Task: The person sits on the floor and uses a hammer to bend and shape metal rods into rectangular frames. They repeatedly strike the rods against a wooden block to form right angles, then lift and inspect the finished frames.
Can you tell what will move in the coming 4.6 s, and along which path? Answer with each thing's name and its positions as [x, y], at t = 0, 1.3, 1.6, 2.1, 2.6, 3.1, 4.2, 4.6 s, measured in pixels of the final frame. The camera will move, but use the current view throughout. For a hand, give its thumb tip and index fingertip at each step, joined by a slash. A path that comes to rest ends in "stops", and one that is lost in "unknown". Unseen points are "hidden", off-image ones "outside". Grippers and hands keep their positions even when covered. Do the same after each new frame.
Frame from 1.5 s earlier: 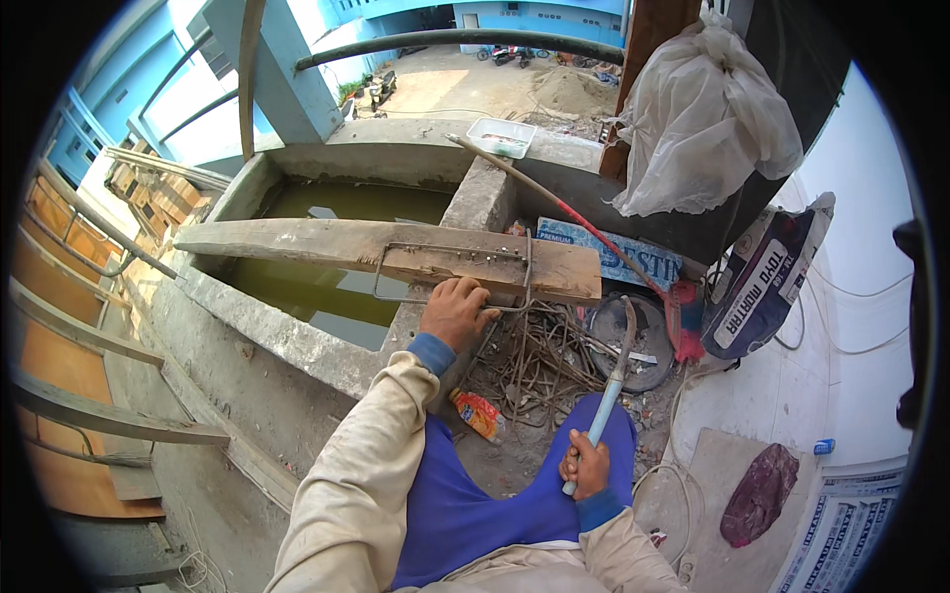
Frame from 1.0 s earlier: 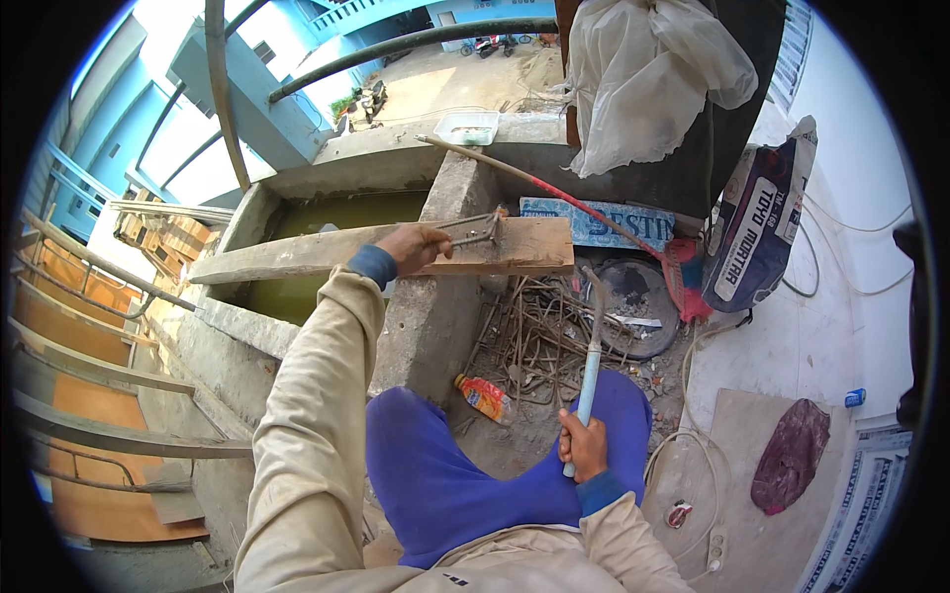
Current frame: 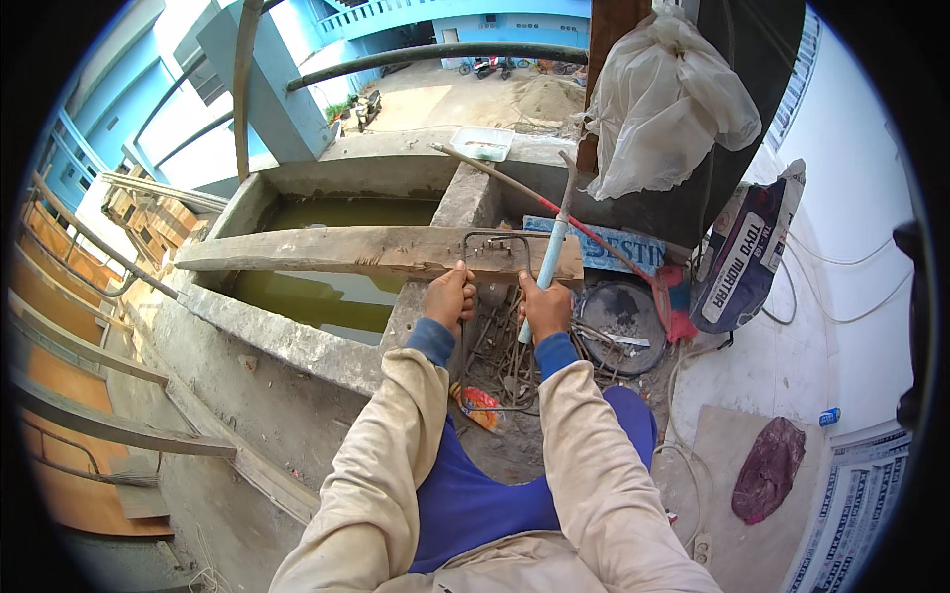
metal bending tool with light blue handle: [554, 246] [519, 282] [530, 271] [575, 250] [580, 227] [579, 241] [567, 310] [473, 328]
right hand: [523, 275]/[522, 285] [541, 309]/[544, 322] [554, 306]/[555, 327] [603, 273]/[613, 280] [605, 229]/[624, 227] [608, 248]/[628, 249] [634, 329]/[602, 350] [516, 378]/[507, 387]

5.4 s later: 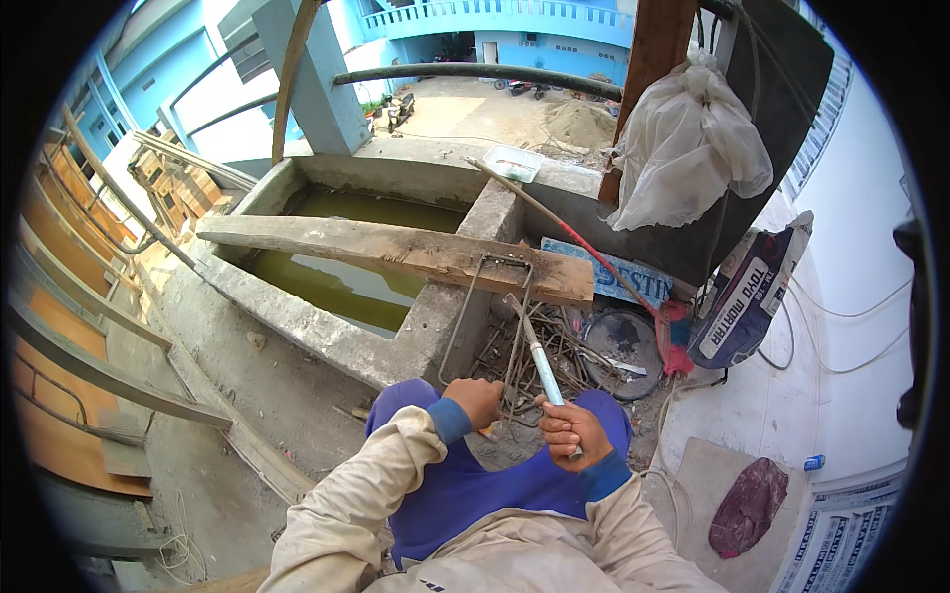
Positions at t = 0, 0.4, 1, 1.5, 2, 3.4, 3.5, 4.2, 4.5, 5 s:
metal bending tool with light blue handle: [543, 371] [560, 364] [590, 370] [554, 327] [554, 327] hidden hidden hidden hidden hidden
rectangular bent rebar frame: [488, 329] [492, 328] [489, 314] [498, 255] [502, 322] outside outside outside hidden hidden
left hand: [505, 411]/[489, 396] [500, 396]/[482, 387] [499, 367]/[486, 354] [503, 260]/[484, 256] [516, 405]/[520, 387] [424, 586]/[435, 583] [420, 582]/[436, 581] outside unknown
right hand: [550, 406]/[541, 405] [551, 394]/[545, 389] [561, 396]/[565, 394] [545, 377]/[537, 381] [527, 337]/[518, 342] outside outside unknown

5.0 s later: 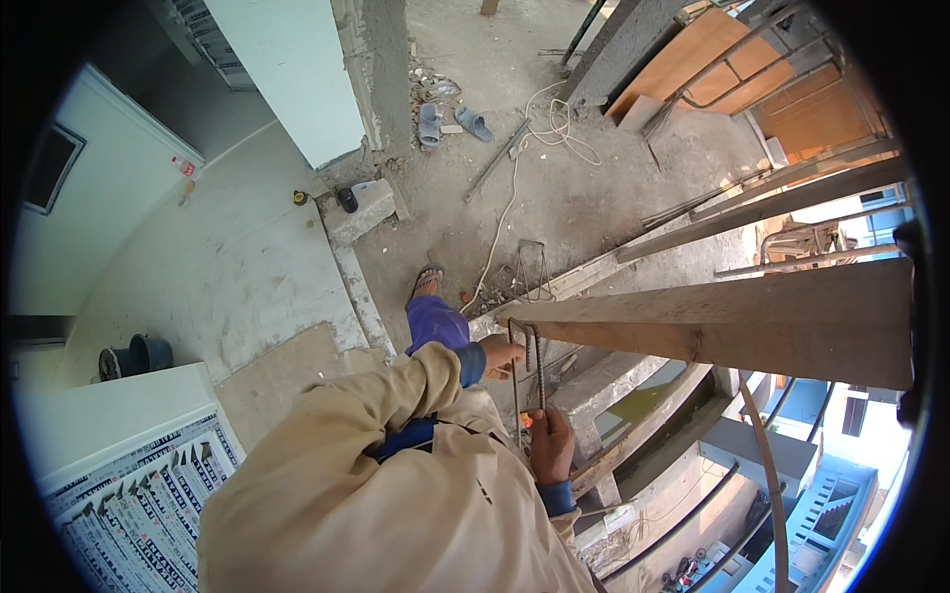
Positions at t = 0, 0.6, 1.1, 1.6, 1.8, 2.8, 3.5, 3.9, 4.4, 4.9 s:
rectangular bent rebar frame: [527, 385] [442, 216] [423, 235] [440, 249] [445, 250] [462, 233] [526, 155] [562, 135] [558, 70] [513, 17]
rectangular bent rebar frame: [530, 267] [530, 267] [530, 267] [528, 270] [524, 275] [464, 231] [534, 161] [555, 129] [560, 69] [528, 23]
rectangular bent rebar frame: [525, 291] [525, 291] [525, 291] [525, 291] [525, 291] [516, 297] [557, 173] [606, 136] [607, 90] [560, 32]
left hand: [528, 351]/[524, 356] [455, 207]/[458, 220] [417, 221]/[422, 227] [431, 239]/[435, 246] [437, 238]/[440, 245] [467, 232]/[466, 239] [520, 147]/[532, 166] [562, 127]/[557, 141] [565, 70]/[560, 81] [518, 15]/[515, 23]
right hand: [538, 412]/[536, 419] [472, 273]/[476, 271] [490, 315]/[488, 323] [540, 284]/[551, 286] [532, 282]/[542, 287] [514, 296]/[520, 301] [539, 174]/[536, 185] [590, 134]/[592, 151] [603, 88]/[595, 101] [548, 40]/[555, 43]

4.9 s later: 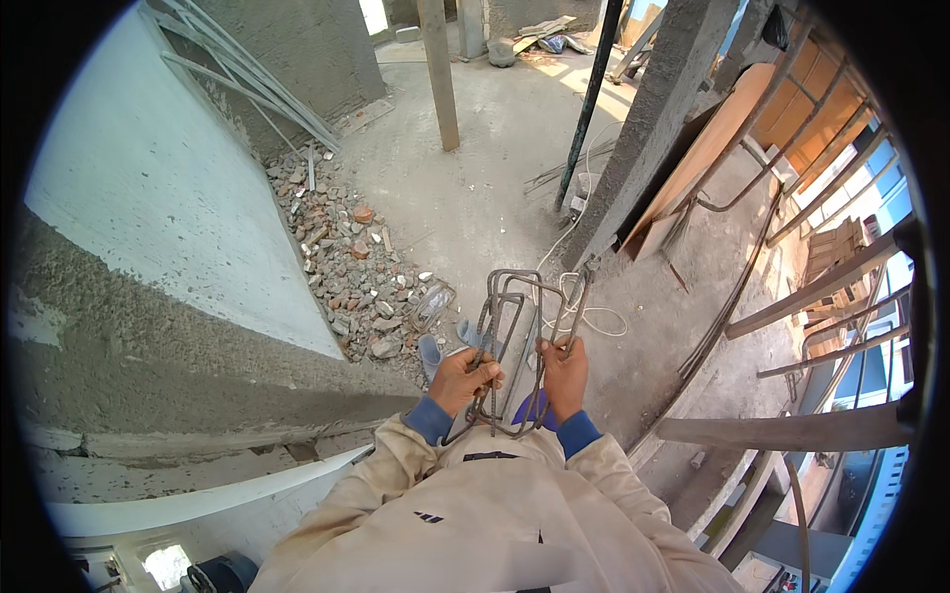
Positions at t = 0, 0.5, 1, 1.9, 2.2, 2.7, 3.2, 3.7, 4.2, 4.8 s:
rectangular bent rebar frame: [490, 363] [464, 248] [480, 120] [480, 71] [477, 72] [471, 54] [474, 25] [508, 40] [524, 20] [553, 71]
rectangular bent rebar frame: [512, 350] [460, 239] [480, 121] [481, 64] [479, 66] [481, 55] [519, 41] [515, 34] [523, 23] [550, 76]
rectangular bent rebar frame: [561, 341] [493, 237] [508, 129] [507, 82] [498, 72] [507, 60] [528, 44] [531, 36] [523, 30] [547, 82]
left hand: [496, 364]/[495, 367] [477, 286]/[472, 292] [482, 179]/[481, 189] [471, 103]/[469, 113] [471, 104]/[473, 111] [469, 102]/[466, 107] [468, 83]/[468, 87] [516, 56]/[516, 61] [507, 92]/[507, 96] [493, 126]/[486, 136]
right hand: [546, 347]/[556, 348] [480, 264]/[482, 271] [483, 171]/[492, 176] [489, 111]/[496, 113] [480, 103]/[485, 107] [494, 86]/[497, 93] [526, 68]/[526, 76] [521, 58]/[523, 65] [484, 77]/[493, 88] [500, 144]/[504, 156]

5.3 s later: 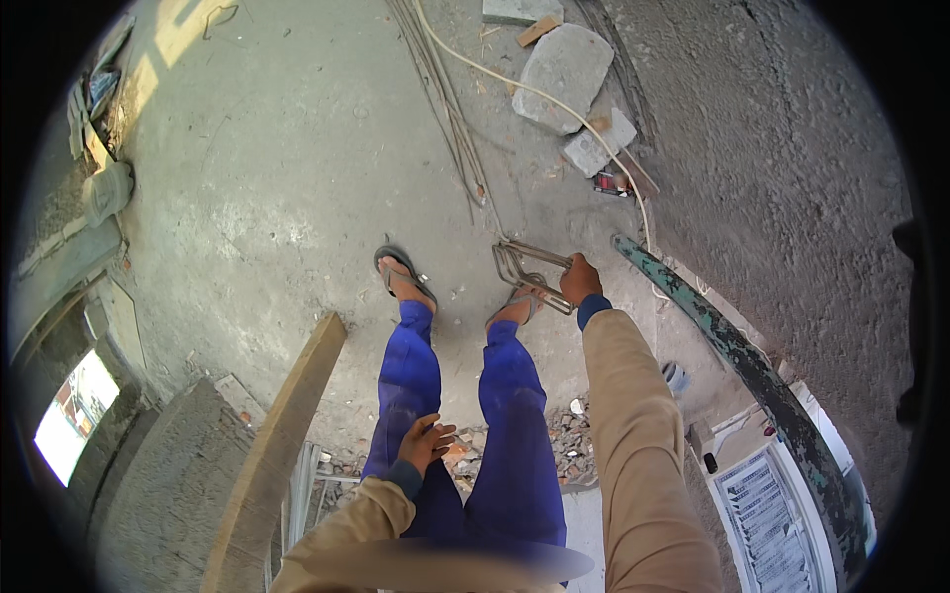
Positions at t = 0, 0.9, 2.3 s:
rectangular bent rebar frame: [534, 274] outside hidden
rectangular bent rebar frame: [534, 274] outside hidden
rectangular bent rebar frame: [534, 274] outside hidden
left hand: [440, 425]/[438, 416] outside [720, 509]/[729, 489]
right hand: [559, 275]/[570, 260] [547, 515]/[557, 500] [578, 523]/[575, 514]

